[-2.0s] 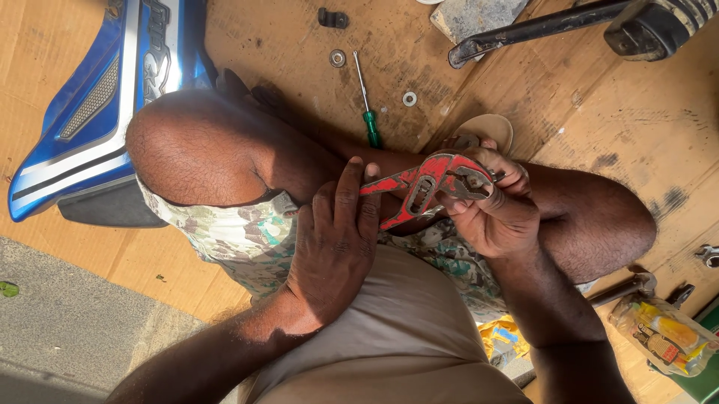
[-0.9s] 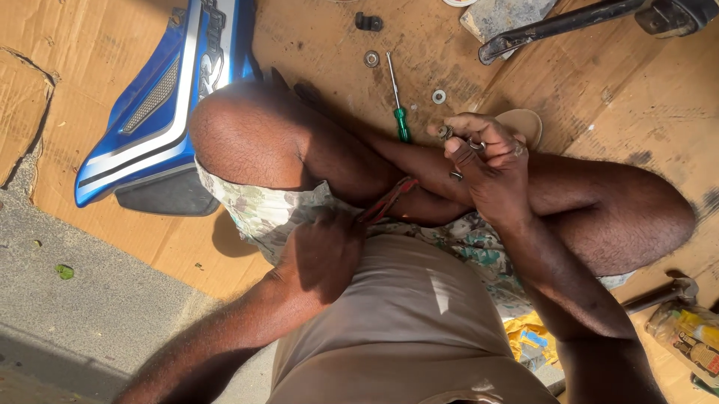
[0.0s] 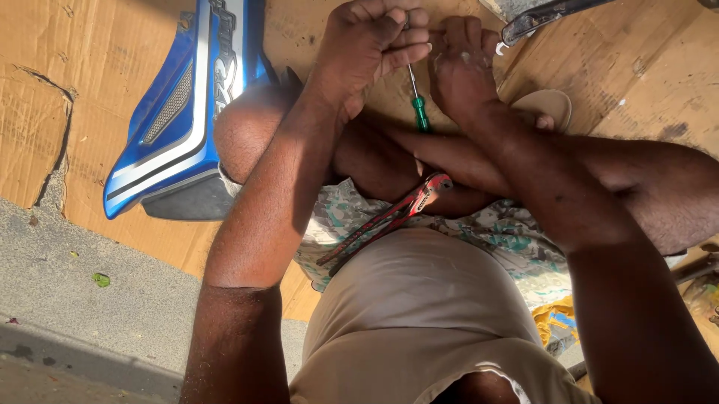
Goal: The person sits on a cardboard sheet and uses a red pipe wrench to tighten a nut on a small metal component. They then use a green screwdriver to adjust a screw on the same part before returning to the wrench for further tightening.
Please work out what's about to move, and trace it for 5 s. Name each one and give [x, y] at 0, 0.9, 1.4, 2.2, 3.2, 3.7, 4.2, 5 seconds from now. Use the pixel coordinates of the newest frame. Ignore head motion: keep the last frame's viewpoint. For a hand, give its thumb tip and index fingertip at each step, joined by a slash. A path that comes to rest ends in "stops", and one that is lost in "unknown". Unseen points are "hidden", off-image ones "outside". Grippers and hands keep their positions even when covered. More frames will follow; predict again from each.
green-handled screwdriver: [417, 97] [435, 72] [462, 82] [442, 94] [425, 102] [427, 101] [436, 100] [446, 81]
small metal component with nut: hidden [402, 5] hidden hidden hidden hidden hidden [437, 50]
left hand: [399, 6]/[414, 9] [391, 2]/outside [439, 36]/[452, 57] [432, 38]/[438, 37] [414, 56]/[411, 53] [424, 59]/[418, 34] [426, 68]/[434, 35] [429, 53]/[447, 45]
right hand: [435, 65]/[436, 47] [448, 55]/[461, 51] [495, 87]/[474, 77] [491, 110]/[472, 88] [478, 113]/[476, 96] [420, 135]/[445, 116] [439, 118]/[445, 113] [416, 131]/[438, 95]

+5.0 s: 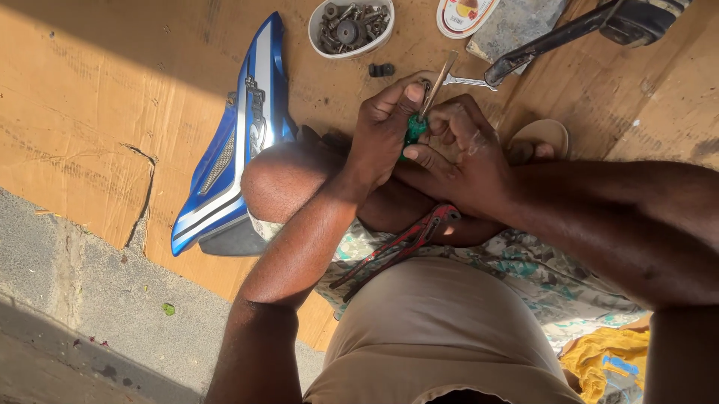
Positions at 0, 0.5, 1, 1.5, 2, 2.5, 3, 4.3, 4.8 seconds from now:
green-handled screwdriver: [422, 114] [503, 104] [469, 122] [475, 122] [475, 123] [478, 123] [479, 141] [466, 134] [480, 110]
small metal component with nut: [425, 85] [408, 88] [377, 76] [382, 77] [381, 76] [385, 76] [389, 96] [381, 90] [403, 82]
left hand: [415, 89]/[436, 80] [396, 100]/[420, 72] [364, 91]/[386, 57] [369, 92]/[390, 58] [369, 91]/[388, 56] [376, 93]/[392, 58] [377, 106]/[396, 81] [363, 96]/[392, 71] [403, 88]/[412, 71]
right hand: [410, 158]/[426, 125] [482, 135]/[492, 119] [478, 134]/[477, 108] [489, 134]/[479, 114] [493, 131]/[480, 117] [498, 130]/[482, 122] [509, 138]/[471, 131] [488, 135]/[458, 122] [495, 115]/[478, 103]

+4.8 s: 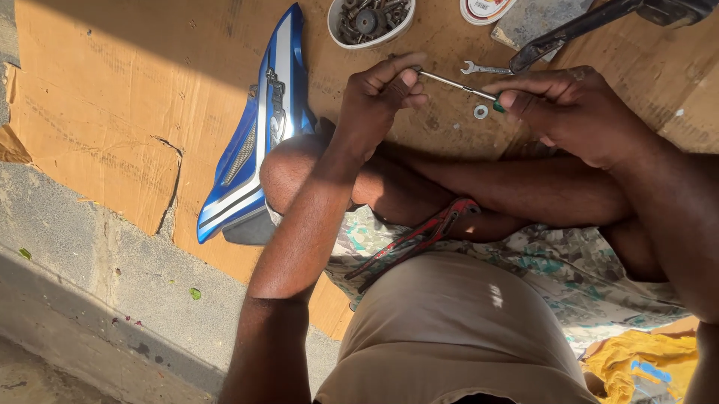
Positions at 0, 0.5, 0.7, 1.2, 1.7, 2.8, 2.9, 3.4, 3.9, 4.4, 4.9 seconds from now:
small metal component with nut: [413, 70] [446, 77] [445, 78] hidden hidden [449, 78] [449, 78] [447, 79] [450, 80] hidden hidden
left hand: [413, 75]/[423, 57] [448, 85]/[456, 70] [447, 85]/[456, 72] [453, 78]/[454, 67] [447, 92]/[452, 81] [445, 88]/[453, 69] [444, 90]/[455, 65] [446, 87]/[450, 68] [442, 81]/[449, 71] [449, 88]/[451, 76] [444, 85]/[451, 77]
right hand: [507, 102]/[490, 90] [500, 97]/[499, 82] [494, 96]/[500, 79] [492, 93]/[490, 78] [493, 91]/[487, 85] [493, 99]/[483, 83] [501, 96]/[489, 80] [490, 98]/[483, 87] [487, 94]/[479, 86] [487, 85]/[478, 83] [492, 103]/[491, 84]

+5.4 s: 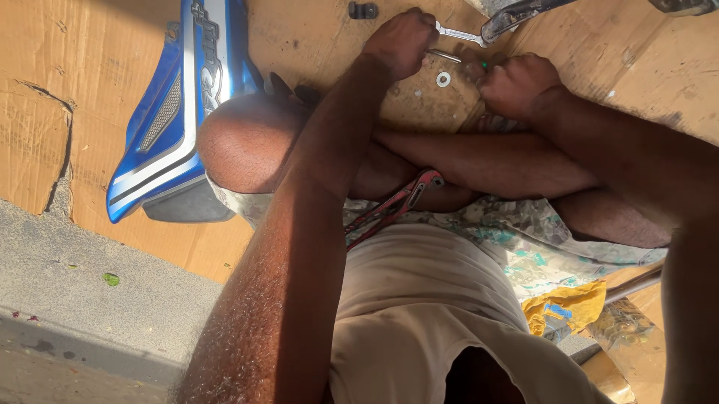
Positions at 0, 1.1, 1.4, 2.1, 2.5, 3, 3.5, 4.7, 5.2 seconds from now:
green-handled screwdriver: [474, 64] [477, 64] [475, 63] [474, 67] [476, 66] [480, 68] [477, 68] [395, 100] [395, 100]
small metal component with nut: hidden [420, 41] [419, 41] [421, 43] [422, 41] [426, 36] [428, 39] [474, 59] [470, 77]
left hand: [421, 57]/[425, 47] [413, 44]/[419, 27] [413, 42]/[418, 25] [420, 46]/[421, 22] [422, 50]/[421, 22] [427, 52]/[429, 9] [427, 49]/[432, 24] [470, 73]/[474, 46] [471, 104]/[463, 58]
right hand: [494, 88]/[474, 53] [487, 83]/[486, 55] [487, 82]/[485, 55] [480, 82]/[486, 66] [484, 77]/[489, 69] [485, 76]/[476, 64] [484, 79]/[475, 65] [488, 68]/[470, 60] [480, 85]/[472, 67]

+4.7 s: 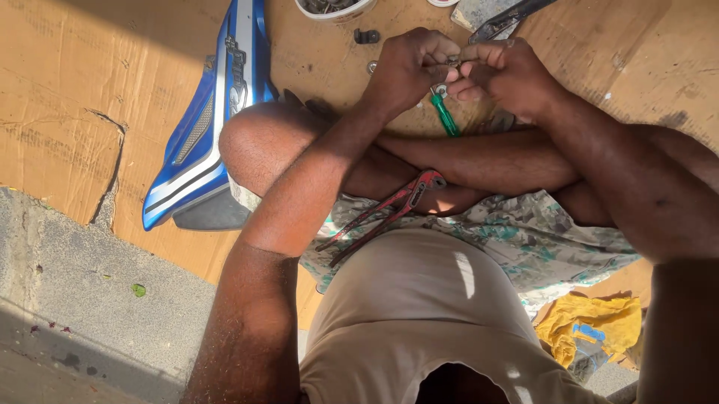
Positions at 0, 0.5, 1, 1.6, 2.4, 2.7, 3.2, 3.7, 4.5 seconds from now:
red pipe wrench pliers: [406, 196] [406, 196] [404, 190] [395, 172] [395, 145] [401, 150] [407, 142] [409, 130] [416, 136]
small metal component with nut: [454, 62] [443, 67] [445, 67] [453, 67] [418, 92] [415, 97] [422, 90] [435, 83] [482, 114]
left hand: [451, 74]/[452, 51] [444, 88]/[431, 48] [382, 205]/[380, 196] [395, 199]/[380, 200] [395, 199]/[410, 163] [401, 206]/[410, 176] [412, 194]/[412, 158] [407, 191]/[408, 155] [395, 183]/[391, 151]
right hand: [466, 68]/[451, 64] [453, 75]/[446, 62] [448, 79]/[451, 61] [453, 79]/[455, 61] [421, 102]/[425, 88] [421, 106]/[423, 92] [426, 98]/[424, 86] [442, 90]/[439, 78] [491, 114]/[497, 105]

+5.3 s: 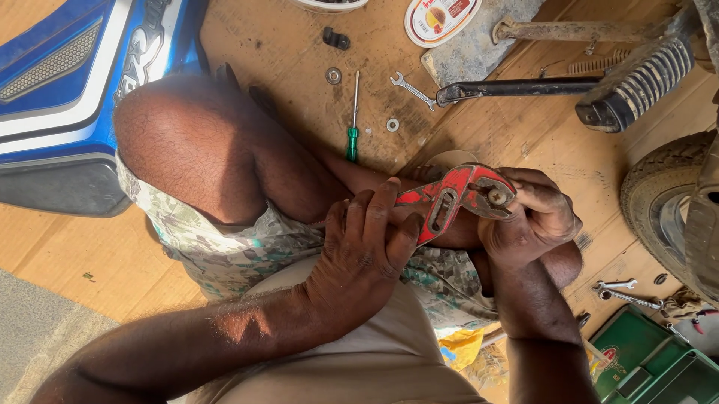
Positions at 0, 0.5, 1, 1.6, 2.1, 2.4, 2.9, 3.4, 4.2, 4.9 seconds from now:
red pipe wrench pliers: [443, 206] [445, 204] [433, 205] [426, 208] [418, 209] [416, 204] [416, 207] [419, 206] [422, 205] [433, 210]
small metal component with nut: [497, 196] [501, 193] [485, 192] [482, 196] [476, 195] [476, 188] [477, 181] [479, 182] [477, 188] [486, 212]
left hand: [393, 249]/[408, 207] [394, 241]/[401, 194] [402, 248]/[398, 179] [413, 249]/[403, 184] [398, 249]/[411, 199] [404, 238]/[409, 198] [409, 241]/[416, 221] [404, 247]/[411, 187] [403, 243]/[411, 202] [386, 234]/[395, 183]
right hand: [505, 200]/[514, 192] [515, 204]/[521, 192] [487, 199]/[503, 187] [487, 202]/[506, 187] [488, 207]/[510, 193] [482, 198]/[504, 185] [472, 192]/[496, 176] [473, 194]/[500, 177] [473, 198]/[498, 184] [491, 221]/[507, 211]

